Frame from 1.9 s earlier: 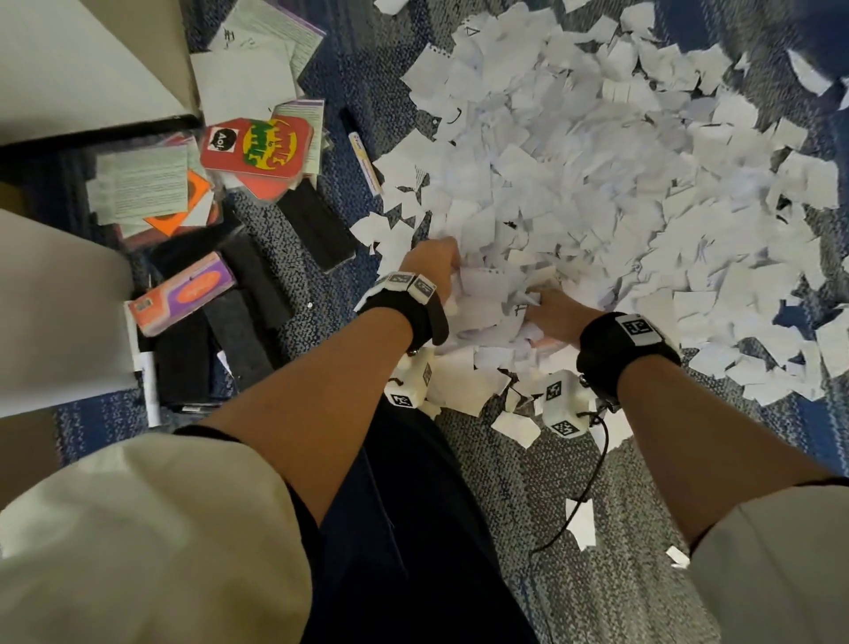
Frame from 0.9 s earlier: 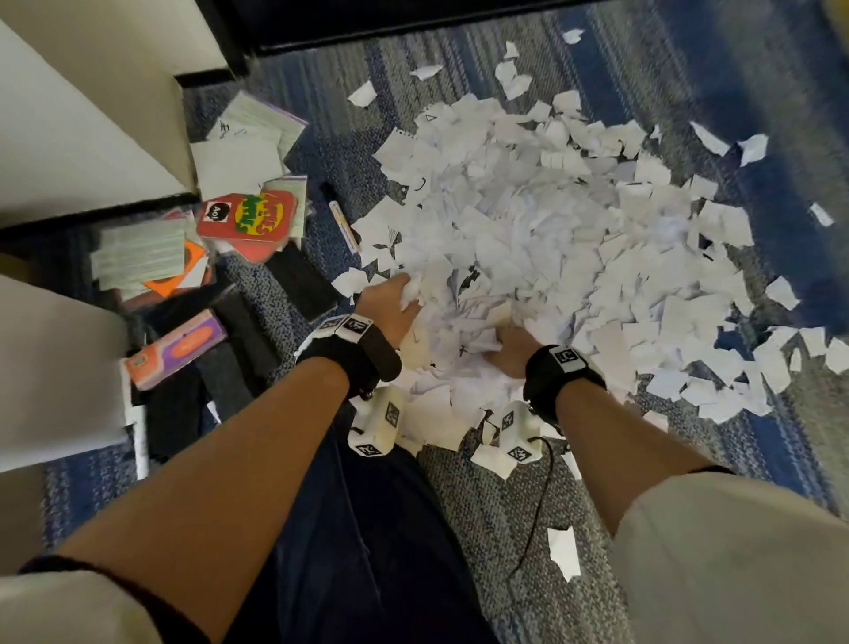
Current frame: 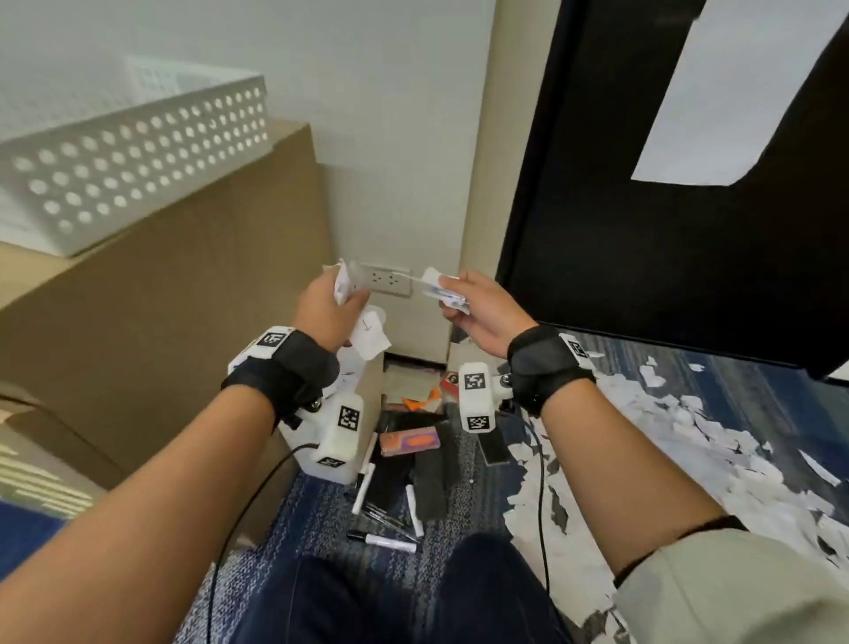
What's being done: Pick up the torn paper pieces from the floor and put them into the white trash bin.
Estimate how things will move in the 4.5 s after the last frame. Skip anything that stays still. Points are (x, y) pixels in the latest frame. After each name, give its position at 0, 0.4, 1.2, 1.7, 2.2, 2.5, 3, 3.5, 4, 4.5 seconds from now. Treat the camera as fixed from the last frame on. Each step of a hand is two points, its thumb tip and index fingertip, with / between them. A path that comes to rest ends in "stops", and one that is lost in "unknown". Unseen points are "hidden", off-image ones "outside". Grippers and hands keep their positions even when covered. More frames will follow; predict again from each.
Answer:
handful of torn white paper: (358, 311) (262, 308) hidden hidden hidden hidden hidden hidden hidden hidden
small white paper scrap: hidden hidden hidden (239, 574) (239, 574) (239, 574) (238, 581) (296, 547) (400, 388) hidden
left hand: (366, 289)/(359, 292) (278, 307)/(269, 307) (363, 319)/(352, 304) (365, 377)/(357, 388) (350, 406)/(324, 409) (351, 413)/(315, 416) (351, 415)/(309, 415) (353, 411)/(311, 414) (349, 413)/(308, 415) (348, 415)/(318, 399)
right hand: (439, 285)/(457, 289) (314, 333)/(327, 321) (502, 420)/(503, 424) (353, 500)/(351, 494) (301, 556)/(273, 554) (261, 563)/(237, 574) (254, 581)/(256, 577) (290, 555)/(287, 560) (401, 384)/(397, 385) (433, 339)/(433, 304)

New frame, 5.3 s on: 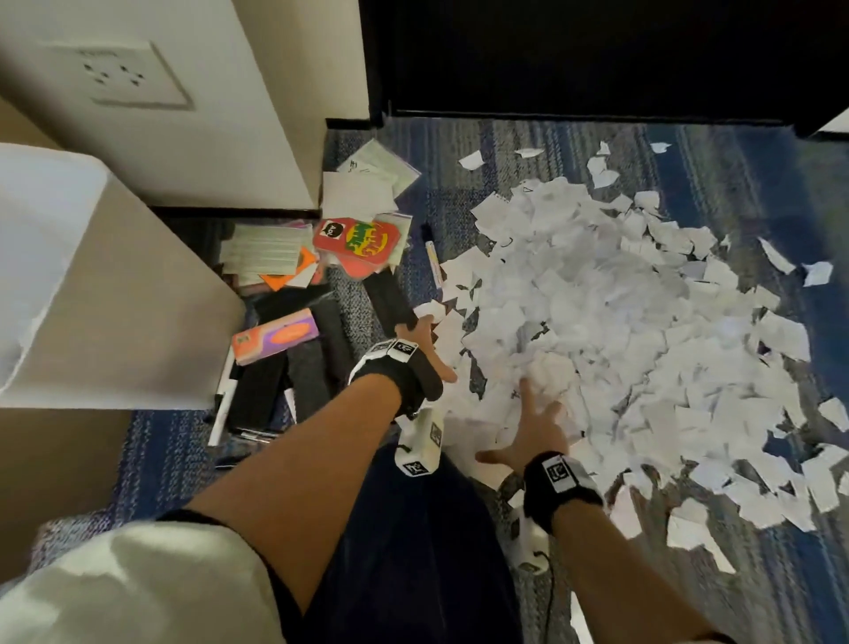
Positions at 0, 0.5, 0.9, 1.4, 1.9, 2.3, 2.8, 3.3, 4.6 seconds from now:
handful of torn white paper: hidden hidden hidden (497, 400) (484, 357) (497, 273) outside hidden hidden
handful of torn white paper: hidden hidden hidden (538, 394) (539, 379) (636, 268) outside hidden hidden
left hand: (453, 379)/(431, 318) (478, 373)/(464, 309) (485, 367)/(471, 354) (474, 410)/(493, 395) (471, 332)/(475, 328) (467, 236)/(474, 223) outside outside (588, 344)/(603, 274)
right hand: (476, 458)/(525, 378) (504, 408)/(503, 402) (519, 398)/(519, 385) (521, 424)/(545, 376) (531, 389)/(539, 375) (615, 257)/(621, 250) outside outside (608, 354)/(666, 286)

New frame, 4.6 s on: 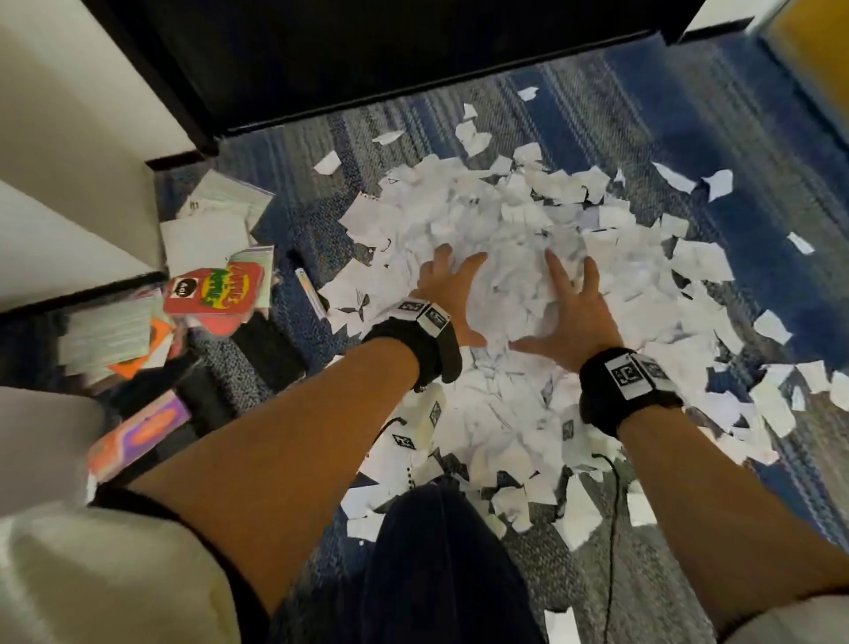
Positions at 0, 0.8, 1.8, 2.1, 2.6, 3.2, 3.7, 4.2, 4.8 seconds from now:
handful of torn white paper: hidden (468, 274) outside outside hidden hidden hidden hidden hidden
handful of torn white paper: hidden (580, 280) outside outside hidden hidden hidden hidden hidden
left hand: (483, 342)/(481, 258) (491, 289)/(470, 252) outside outside outside outside (335, 353)/(335, 312) (463, 419)/(459, 339) (435, 352)/(424, 330)
right hand: (511, 345)/(551, 253) (588, 301)/(589, 323) outside outside outside (241, 347)/(230, 332) (493, 425)/(501, 402) (467, 453)/(506, 401) (485, 418)/(496, 397)

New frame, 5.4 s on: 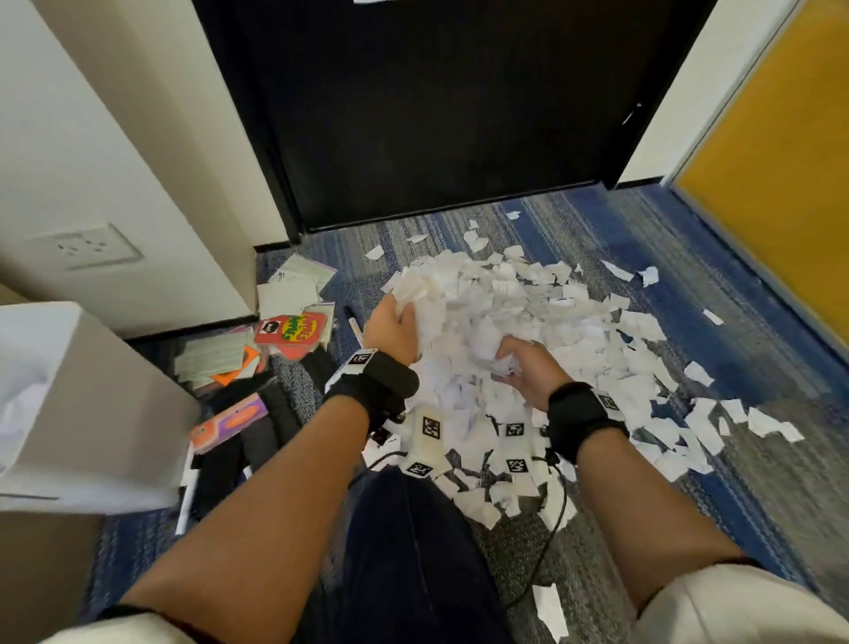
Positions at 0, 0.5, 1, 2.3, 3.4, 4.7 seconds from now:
handful of torn white paper: (422, 300) (145, 217) outside hidden hidden hidden
handful of torn white paper: (494, 345) (258, 226) outside hidden hidden hidden
handful of torn white paper: hidden hidden hidden hidden (533, 413) (485, 278)
left hand: (409, 302)/(401, 305) (102, 216)/(120, 202) outside (282, 312)/(239, 278) (499, 395)/(487, 330) (352, 257)/(349, 277)
right hand: (495, 356)/(488, 346) (275, 247)/(250, 230) outside (486, 397)/(508, 389) (514, 414)/(531, 416) (475, 266)/(475, 272)

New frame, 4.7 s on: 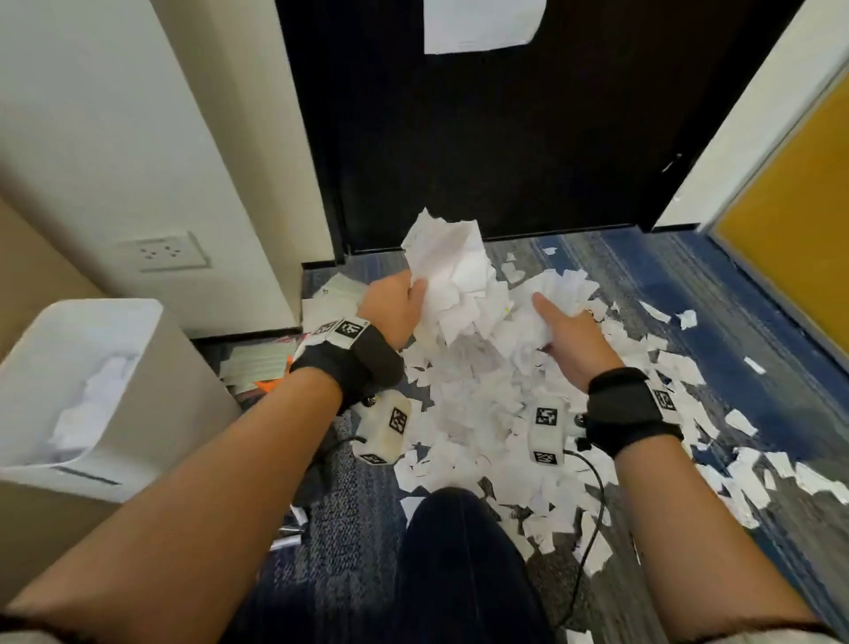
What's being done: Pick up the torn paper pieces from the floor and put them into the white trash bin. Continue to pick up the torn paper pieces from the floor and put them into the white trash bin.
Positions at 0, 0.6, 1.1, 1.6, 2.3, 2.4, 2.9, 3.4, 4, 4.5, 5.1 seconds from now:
handful of torn white paper: (451, 272) (27, 350) (10, 364) hidden hidden hidden hidden hidden hidden hidden hidden
handful of torn white paper: (541, 307) (118, 311) (86, 354) hidden hidden hidden hidden hidden hidden hidden hidden
handful of torn white paper: hidden hidden hidden hidden hidden hidden hidden (493, 368) (480, 321) (123, 286) outside
handful of torn white paper: hidden hidden hidden hidden hidden hidden (566, 387) (594, 384) (561, 315) (280, 238) (68, 383)
left hand: (421, 277)/(412, 296) outside/(12, 392) (17, 362)/outside (66, 335)/(62, 302) (459, 373)/(464, 349) (474, 374)/(475, 346) (525, 411)/(509, 354) (485, 380)/(494, 372) (457, 315)/(462, 300) (96, 306)/(107, 285) (13, 397)/outside
right hand: (534, 294)/(530, 300) (87, 304)/(111, 313) (88, 376)/(86, 325) (271, 318)/(264, 315) (565, 453)/(601, 439) (564, 437)/(621, 413) (553, 401)/(573, 376) (583, 389)/(594, 406) (551, 329)/(551, 328) (267, 259)/(268, 253) (75, 399)/(103, 390)

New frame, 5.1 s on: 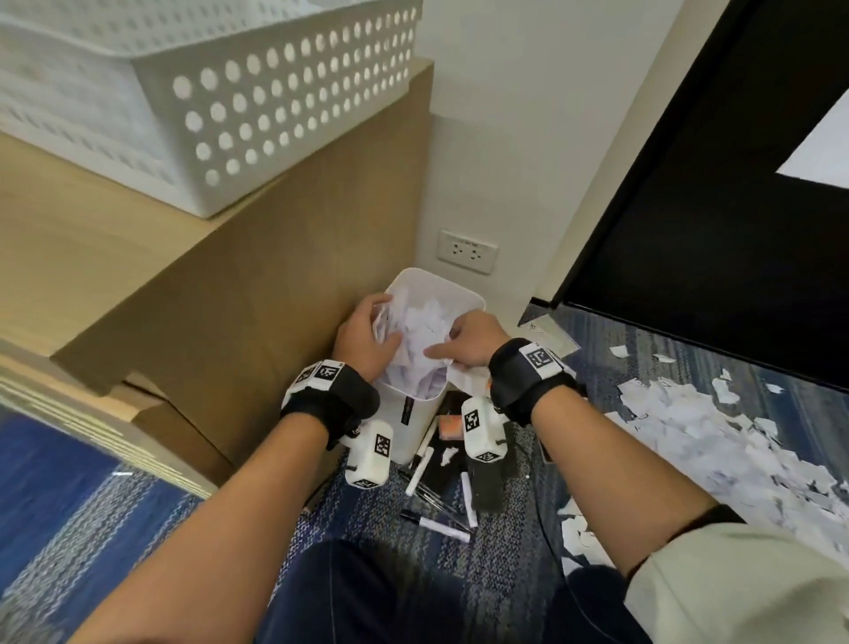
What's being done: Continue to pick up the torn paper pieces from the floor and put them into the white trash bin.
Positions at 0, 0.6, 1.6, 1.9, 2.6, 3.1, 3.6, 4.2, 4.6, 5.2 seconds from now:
few white paper scraps: hidden (483, 444) (461, 452) (472, 415) (511, 287) hidden hidden hidden hidden hidden
left hand: (399, 333)/(389, 299) (461, 377)/(450, 338) (463, 375)/(450, 379) (462, 373)/(449, 376) (462, 374)/(447, 384) (456, 373)/(438, 391) (574, 389)/(556, 350) (669, 510)/(668, 484) (683, 588)/(701, 517) (688, 511)/(688, 511)
right hand: (427, 352)/(450, 355) (494, 328)/(483, 323) (469, 464)/(471, 465) (472, 464)/(471, 464) (503, 296)/(508, 291) (480, 319)/(460, 319) (751, 538)/(737, 540) (728, 635)/(784, 643) (714, 587)/(785, 582) (722, 594)/(752, 583)

